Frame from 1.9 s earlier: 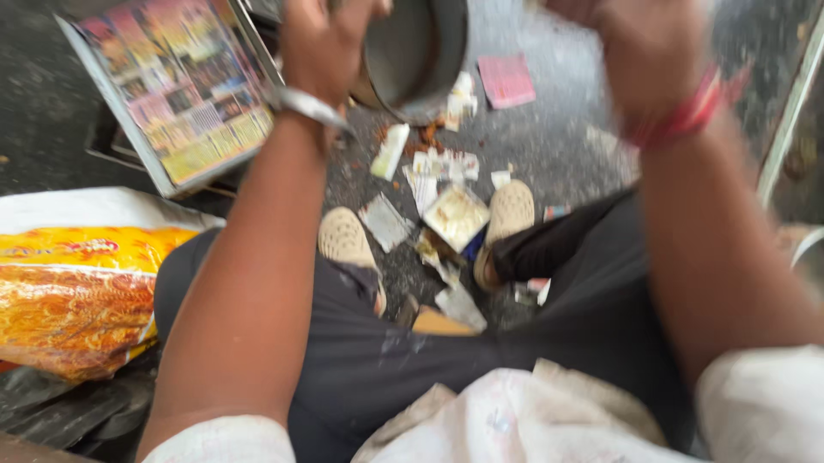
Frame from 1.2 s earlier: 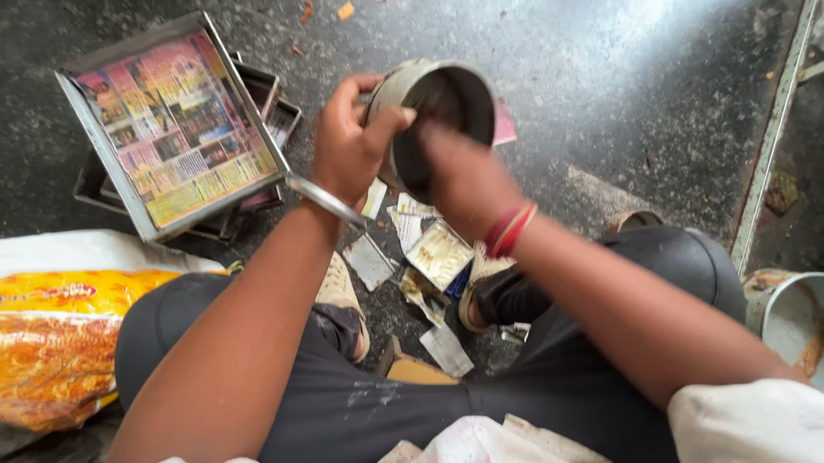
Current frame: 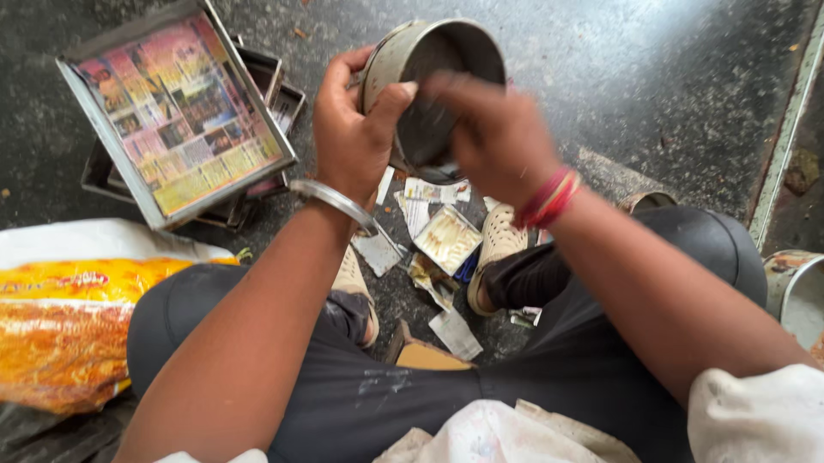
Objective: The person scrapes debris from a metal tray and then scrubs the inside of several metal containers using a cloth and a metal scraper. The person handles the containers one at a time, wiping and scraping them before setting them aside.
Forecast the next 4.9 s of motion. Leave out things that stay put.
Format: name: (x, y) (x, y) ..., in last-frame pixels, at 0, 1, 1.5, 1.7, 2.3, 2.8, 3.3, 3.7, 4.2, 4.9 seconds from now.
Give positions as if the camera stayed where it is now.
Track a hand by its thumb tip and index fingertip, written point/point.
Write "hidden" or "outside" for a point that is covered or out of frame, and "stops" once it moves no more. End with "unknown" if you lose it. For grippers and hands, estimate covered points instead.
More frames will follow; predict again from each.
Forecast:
round grey metal tin: (434, 98) (419, 85) (414, 99) (434, 95) (411, 106) (380, 89) (387, 100) (389, 119) (392, 73) (423, 39)
left hand: (406, 90)/(380, 55) (391, 76)/(359, 34) (377, 78)/(365, 30) (388, 87)/(385, 34) (400, 104)/(382, 36) (386, 83)/(352, 40) (387, 83)/(356, 37) (382, 76)/(358, 45) (382, 103)/(359, 43) (410, 87)/(368, 2)
right hand: (456, 131)/(422, 99) (454, 140)/(417, 112) (459, 119)/(430, 106) (399, 204)/(386, 164) (412, 199)/(418, 181) (399, 187)/(378, 151) (403, 202)/(376, 163) (386, 210)/(368, 175) (401, 179)/(393, 156) (408, 158)/(401, 145)

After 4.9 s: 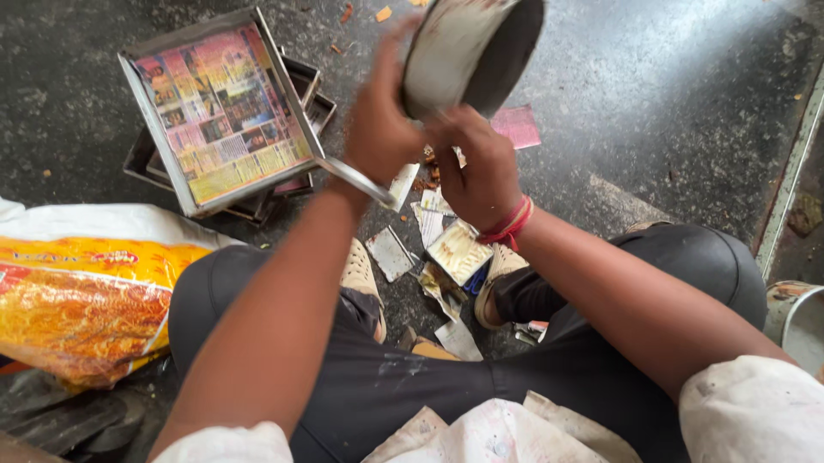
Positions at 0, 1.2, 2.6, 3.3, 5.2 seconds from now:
round grey metal tin: (470, 54) (435, 108) (452, 97) (412, 108) (445, 90)
left hand: (458, 92)/(424, 21) (429, 112)/(410, 65) (453, 94)/(424, 88) (420, 104)/(380, 71) (420, 66)/(390, 76)
right hand: (437, 163)/(432, 151) (443, 170)/(433, 147) (455, 247)/(434, 232) (454, 186)/(462, 160) unknown

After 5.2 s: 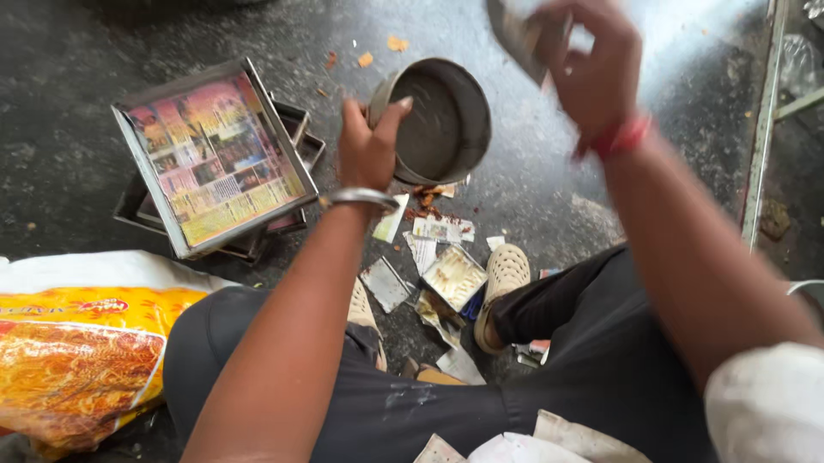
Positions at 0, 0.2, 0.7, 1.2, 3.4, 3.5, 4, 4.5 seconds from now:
round grey metal tin: (431, 121) (428, 149) (445, 113) (457, 130) hidden hidden hidden hidden
pink paper sheet: hidden (465, 83) (451, 100) (441, 152) hidden hidden hidden hidden
rusty round metal tin: (648, 257) (648, 257) (648, 257) (648, 257) (648, 257) (648, 257) (637, 268) (617, 271)
left hand: (407, 100)/(379, 111) (409, 108)/(396, 126) (411, 100)/(395, 109) (431, 107)/(411, 118) (553, 141)/(526, 91) (544, 142)/(516, 97) (382, 174)/(379, 165) (355, 203)/(343, 185)

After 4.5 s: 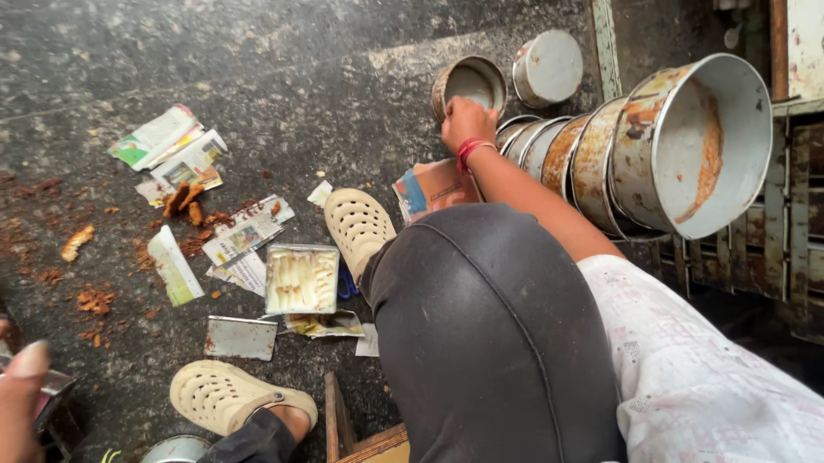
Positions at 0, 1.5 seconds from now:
right hand: (445, 118)/(446, 112) outside

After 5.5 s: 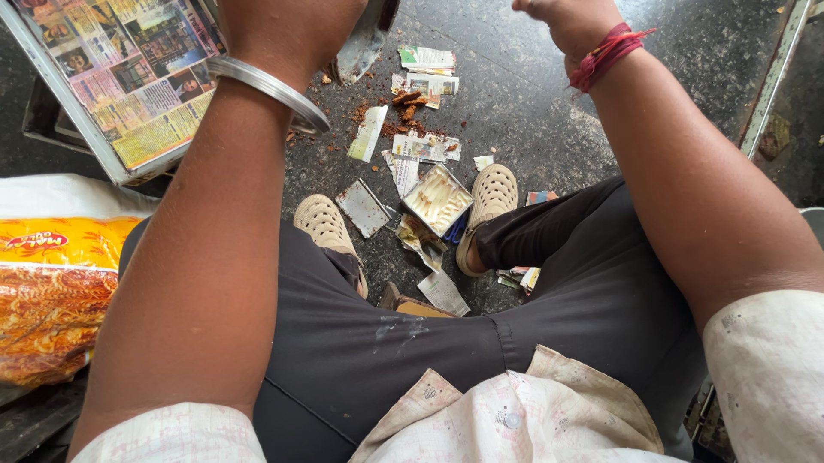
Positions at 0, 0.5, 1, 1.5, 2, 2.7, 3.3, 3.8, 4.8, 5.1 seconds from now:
rusty round metal tin: hidden hidden hidden outside (426, 93) (430, 65) (436, 47) (447, 18) (446, 27) (452, 36)
flat metal scraper: (363, 207) (363, 207) (349, 204) (413, 78) (458, 137) (434, 151) (419, 144) (424, 92) (423, 3) outside
right hand: (519, 4)/(527, 5) (434, 163)/(395, 135) (344, 213)/(358, 168) (396, 82)/(394, 56) (440, 98)/(452, 88) (412, 134)/(414, 109) (402, 112)/(401, 103) (413, 56)/(405, 63) (427, 31)/outside (433, 22)/outside

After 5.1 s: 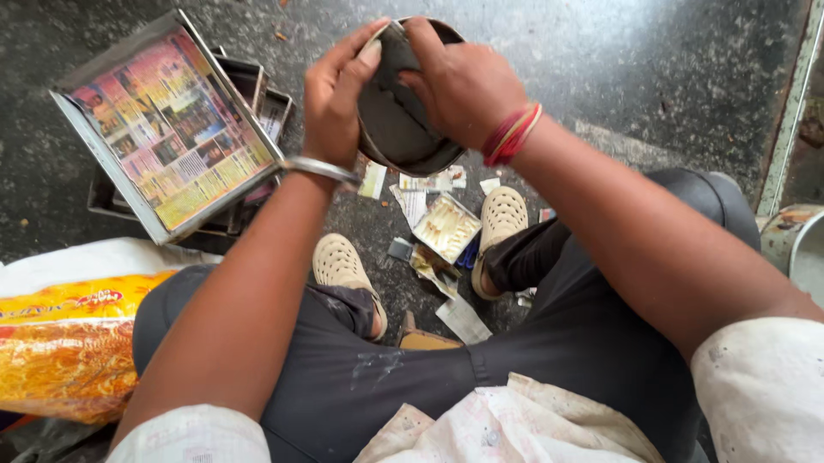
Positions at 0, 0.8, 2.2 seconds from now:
rusty round metal tin: (415, 96) (410, 131) (413, 94)
flat metal scraper: (400, 64) (379, 128) (395, 81)
left hand: (367, 48)/(389, 26) (331, 25)/(383, 66) (382, 63)/(389, 49)
right hand: (400, 85)/(412, 40) (384, 117)/(402, 83) (397, 94)/(406, 53)

